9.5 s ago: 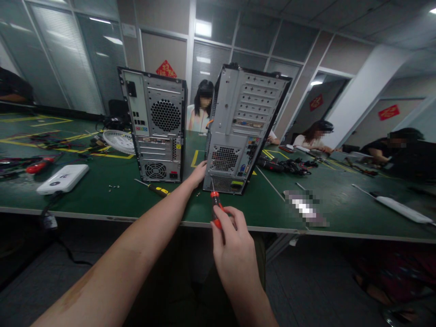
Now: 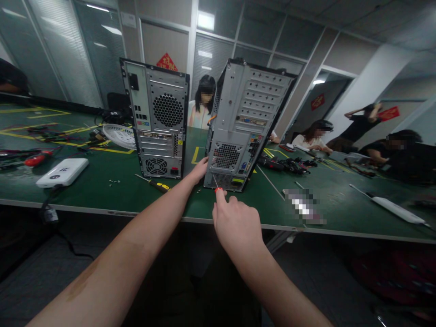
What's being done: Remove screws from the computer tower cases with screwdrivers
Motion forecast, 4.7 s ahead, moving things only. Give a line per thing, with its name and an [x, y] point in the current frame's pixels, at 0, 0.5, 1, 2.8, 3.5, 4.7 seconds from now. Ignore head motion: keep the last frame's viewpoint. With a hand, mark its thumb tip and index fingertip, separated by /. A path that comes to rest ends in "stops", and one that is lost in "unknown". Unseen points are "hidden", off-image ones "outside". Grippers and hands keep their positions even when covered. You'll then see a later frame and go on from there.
red and black screwdriver: [219, 191] [218, 194] [219, 196] [241, 206] [253, 214] [242, 220]
right hand: [220, 203]/[221, 194] [218, 203]/[221, 202] [218, 202]/[219, 203] [246, 209]/[244, 213] [256, 221]/[255, 219] [248, 229]/[244, 223]

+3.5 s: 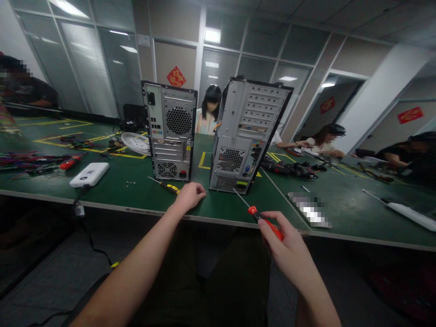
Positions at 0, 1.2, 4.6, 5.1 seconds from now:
red and black screwdriver: [255, 213] [244, 219] [246, 191] [247, 191]
left hand: [205, 194]/[204, 195] [218, 194]/[216, 191] [222, 163]/[221, 162] unknown
right hand: [257, 219]/[257, 219] [250, 226]/[247, 222] [247, 190]/[252, 191] [247, 190]/[251, 191]

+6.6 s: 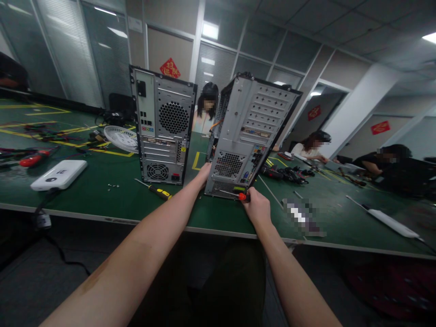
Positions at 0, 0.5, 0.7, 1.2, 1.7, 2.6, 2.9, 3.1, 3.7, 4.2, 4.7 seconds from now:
red and black screwdriver: [242, 196] [243, 197] [243, 197] [246, 198] [269, 218] [268, 219] [267, 218] [266, 218] [263, 212] [266, 213] [266, 214]
right hand: [244, 197]/[246, 198] [244, 196]/[247, 198] [244, 196]/[247, 198] [242, 194]/[251, 199] [269, 222]/[276, 224] [270, 226]/[271, 221] [269, 225]/[271, 220] [268, 224]/[270, 220] [264, 223]/[265, 216] [267, 221]/[272, 218] [268, 220]/[271, 217]

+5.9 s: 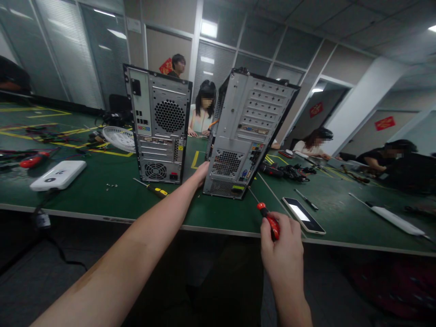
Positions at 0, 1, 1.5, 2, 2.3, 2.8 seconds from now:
red and black screwdriver: [264, 211] [263, 211] [262, 211] [263, 207] [264, 200] [261, 201]
right hand: [265, 219]/[264, 214] [264, 221]/[265, 213] [263, 218]/[264, 212] [266, 219]/[262, 210] [268, 209]/[265, 201] [263, 211]/[261, 202]

